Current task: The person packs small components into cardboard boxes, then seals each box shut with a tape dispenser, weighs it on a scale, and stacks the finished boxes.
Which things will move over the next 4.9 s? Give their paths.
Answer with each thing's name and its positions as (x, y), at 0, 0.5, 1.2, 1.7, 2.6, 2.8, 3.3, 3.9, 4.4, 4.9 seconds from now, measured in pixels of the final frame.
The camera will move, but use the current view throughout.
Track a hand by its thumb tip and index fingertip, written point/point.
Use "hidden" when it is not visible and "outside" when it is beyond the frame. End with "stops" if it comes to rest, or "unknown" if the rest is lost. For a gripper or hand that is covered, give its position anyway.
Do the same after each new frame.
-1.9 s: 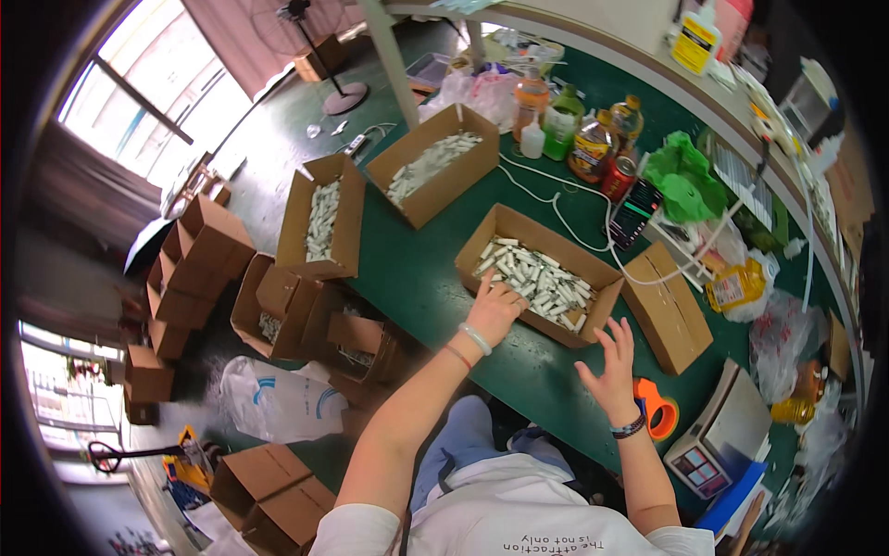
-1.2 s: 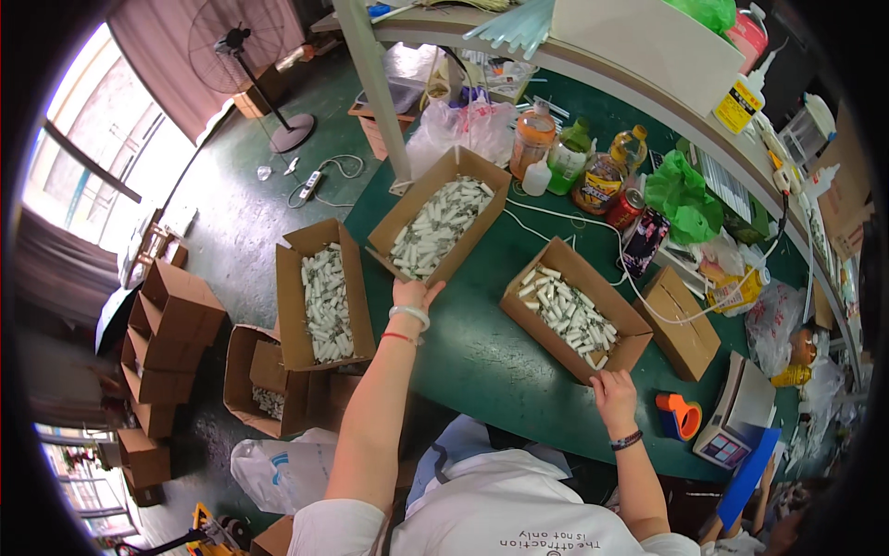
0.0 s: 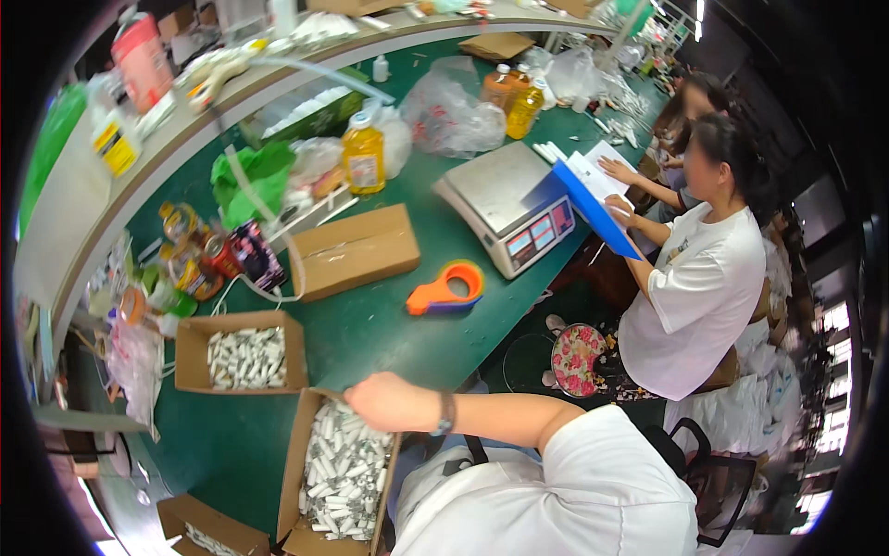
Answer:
cardboard box full of white components: (338, 475) (500, 265) (514, 166) stops
open cardboard box partly filled with white components: (240, 353) (240, 353) (240, 353) (240, 353) (240, 353) (240, 353) (244, 351) (290, 409) stops
handful of small white components: hidden hidden hidden hidden hidden hidden hidden hidden (294, 404) (265, 419)
left hand: (358, 519)/(360, 503) (456, 373)/(444, 347) (489, 199)/(484, 195) (482, 203)/(459, 202) (498, 344)/(484, 341) (470, 198)/(464, 204) (320, 370)/(288, 365) (326, 408)/(279, 389) (336, 414)/(288, 383) (289, 413)/(274, 411)
right hand: (371, 409)/(369, 403) (547, 222)/(549, 221) (550, 147)/(550, 145) (565, 129)/(560, 139) (589, 138)/(574, 146) (565, 135)/(557, 143) (589, 151)/(579, 151) (600, 150)/(591, 153) stops

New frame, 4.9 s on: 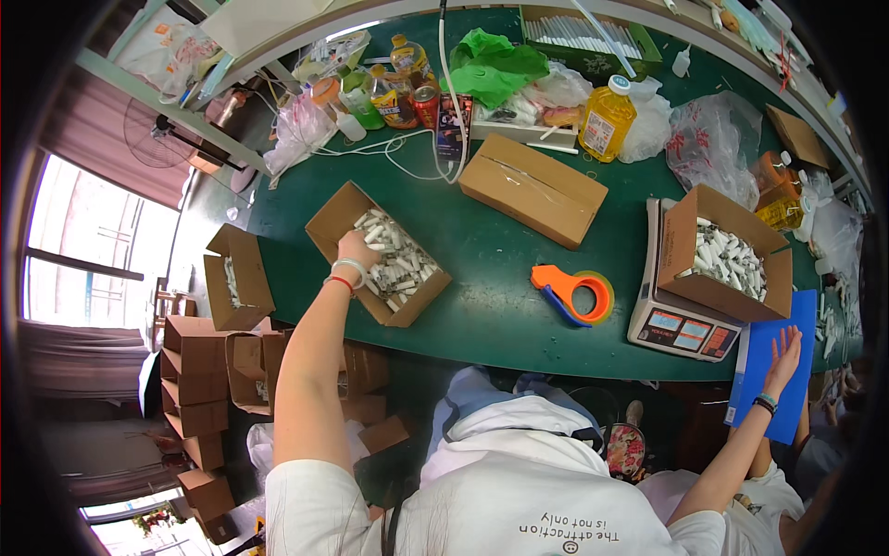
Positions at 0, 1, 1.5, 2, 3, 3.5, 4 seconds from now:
handful of small white components: (356, 242) (731, 234) hidden hidden hidden hidden hidden
handful of small white components: hidden hidden hidden hidden hidden (372, 238) (349, 226)
left hand: (377, 255)/(369, 243) (728, 246)/(730, 225) (497, 238)/(496, 239) (436, 213)/(435, 202) (387, 252)/(379, 234) (393, 245)/(381, 234) (362, 231)/(356, 222)
right hand: (800, 334)/(794, 325) (789, 323)/(782, 312) (784, 333)/(778, 322) (783, 326)/(775, 316) (778, 329)/(769, 319) (783, 344)/(774, 334) (780, 324)/(770, 313)

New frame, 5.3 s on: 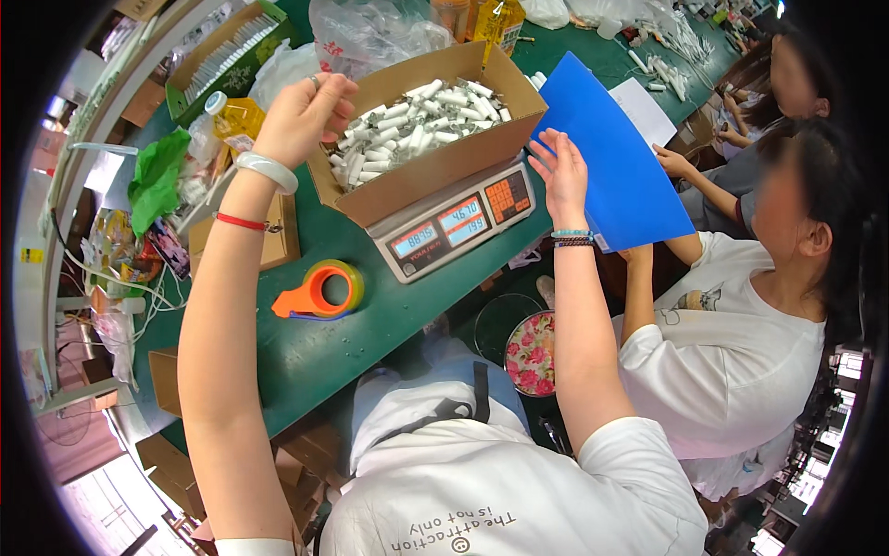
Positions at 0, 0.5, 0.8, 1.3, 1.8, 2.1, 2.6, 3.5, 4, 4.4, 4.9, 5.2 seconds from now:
cardboard box full of white components: (424, 131) (424, 131) (424, 131) (424, 131) (424, 131) (424, 131) (424, 131) (424, 131) (431, 128) (347, 209) (238, 397) (217, 416)
open cardboard box partly filled with white components: (167, 379) (167, 379) (167, 379) (167, 379) (167, 379) (167, 379) (167, 379) (183, 393) (175, 417) stops
small white cylindrical component: hidden hidden hidden hidden (416, 121) (437, 42) hidden hidden hidden hidden hidden hidden
left hand: (342, 79)/(355, 91) (189, 370)/(196, 358) (164, 420)/(171, 406) (188, 417)/(194, 404) (197, 428)/(198, 413) (203, 420)/(205, 406) (262, 423)/(272, 410) (209, 415)/(201, 414) (318, 215)/(297, 195) (278, 295)/(262, 252) (233, 448)/(211, 427) (225, 425)/(210, 405)
right hand: (563, 134)/(547, 132) (570, 156)/(556, 152) (563, 148)/(551, 145) (447, 106)/(434, 98) (428, 124)/(415, 119) (429, 73)/(427, 48) (298, 445)/(279, 419) (561, 84)/(578, 75) (523, 96)/(532, 99) (499, 159)/(505, 161) (291, 358)/(297, 349) (253, 387)/(235, 372)

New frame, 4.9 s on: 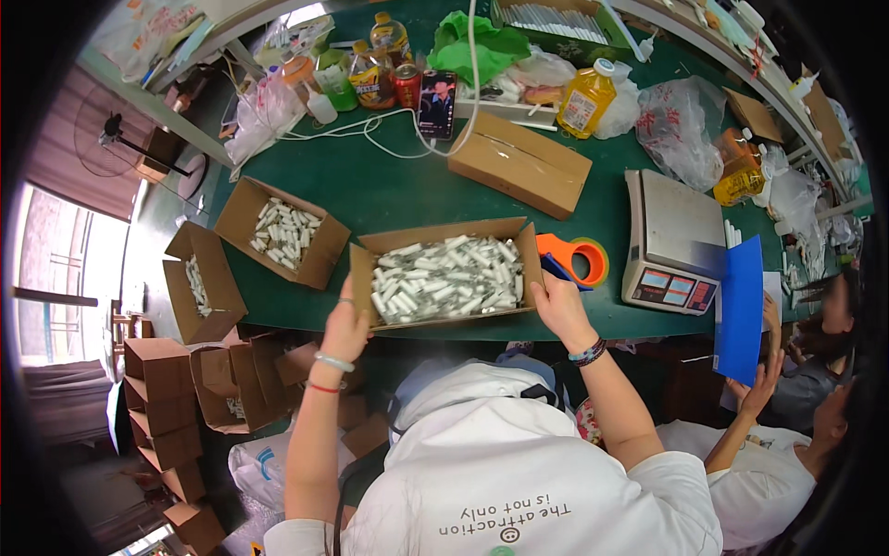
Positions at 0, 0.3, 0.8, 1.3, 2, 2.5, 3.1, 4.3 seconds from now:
left hand: (358, 314)/(349, 276) (394, 288)/(402, 258) (423, 328)/(431, 285) (439, 318)/(451, 271) (425, 320)/(443, 283) (421, 307)/(438, 278) (469, 322)/(472, 316) (489, 321)/(491, 314)
right hand: (534, 285)/(542, 284) (465, 279)/(460, 253) (484, 290)/(476, 254) (497, 296)/(493, 281) (512, 299)/(513, 301) (514, 306)/(516, 307) (514, 305)/(516, 306) (522, 286)/(516, 285)

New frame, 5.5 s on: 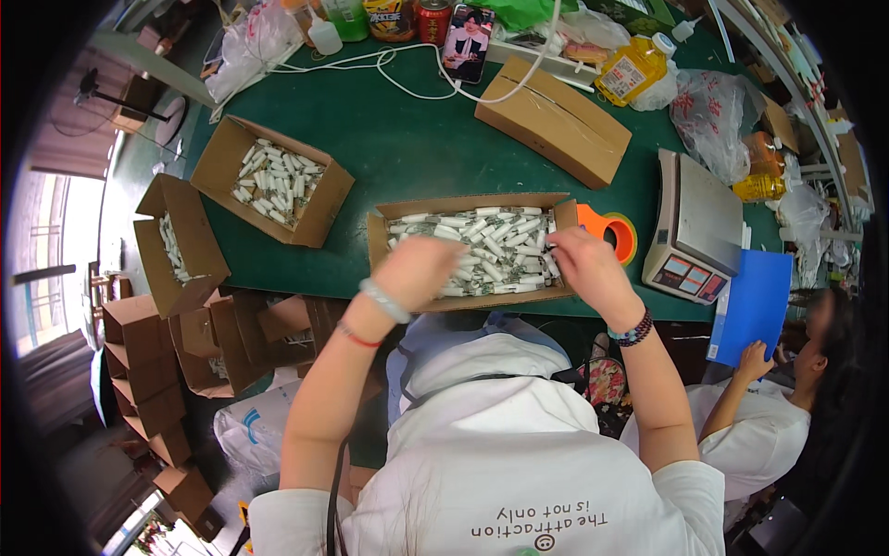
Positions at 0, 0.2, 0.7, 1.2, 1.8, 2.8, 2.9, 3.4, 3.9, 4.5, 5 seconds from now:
left hand: (451, 267)/(459, 259) (401, 251)/(400, 250) (400, 247)/(403, 243) (417, 263)/(410, 259) (495, 259)/(490, 249) (354, 259)/(348, 246) (381, 272)/(375, 256) (440, 296)/(426, 252) (439, 280)/(447, 223) (459, 302)/(486, 222) (467, 312)/(488, 244)
right hand: (554, 255)/(550, 243) (515, 259)/(513, 254) (437, 245)/(437, 240) (516, 256)/(517, 244) (515, 269)/(517, 249) (589, 235)/(588, 233) (562, 251)/(559, 245) (535, 252)/(546, 195) (529, 260)/(532, 239) (509, 283)/(495, 222) (510, 273)/(500, 235)

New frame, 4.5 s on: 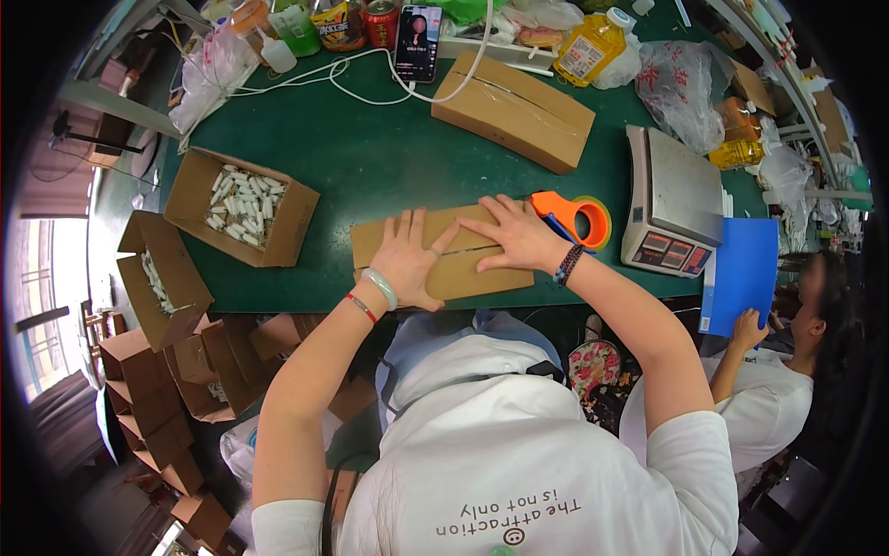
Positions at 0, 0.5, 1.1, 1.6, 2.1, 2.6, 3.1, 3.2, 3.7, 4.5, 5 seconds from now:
orange and blue tape dispenser: (574, 221) (574, 221) (569, 218) (507, 245) (497, 242) (487, 259) (455, 265) (435, 268) (422, 271) (422, 267) (411, 272)
left hand: (436, 303)/(454, 221) (445, 312)/(458, 242) (448, 306)/(463, 247) (447, 286)/(460, 255) (446, 305)/(451, 263) (437, 296)/(440, 267) (371, 265)/(374, 268) (342, 270)/(347, 273) (358, 269)/(360, 273) (394, 315)/(367, 230) (390, 312)/(381, 232)
right hand: (484, 279)/(463, 219) (484, 268)/(470, 231) (557, 248)/(580, 230) (525, 267)/(523, 250) (514, 265)/(516, 246) (507, 275)/(510, 250) (481, 282)/(490, 257) (463, 283)/(474, 258) (441, 286)/(455, 259) (443, 281)/(453, 252) (427, 286)/(446, 258)

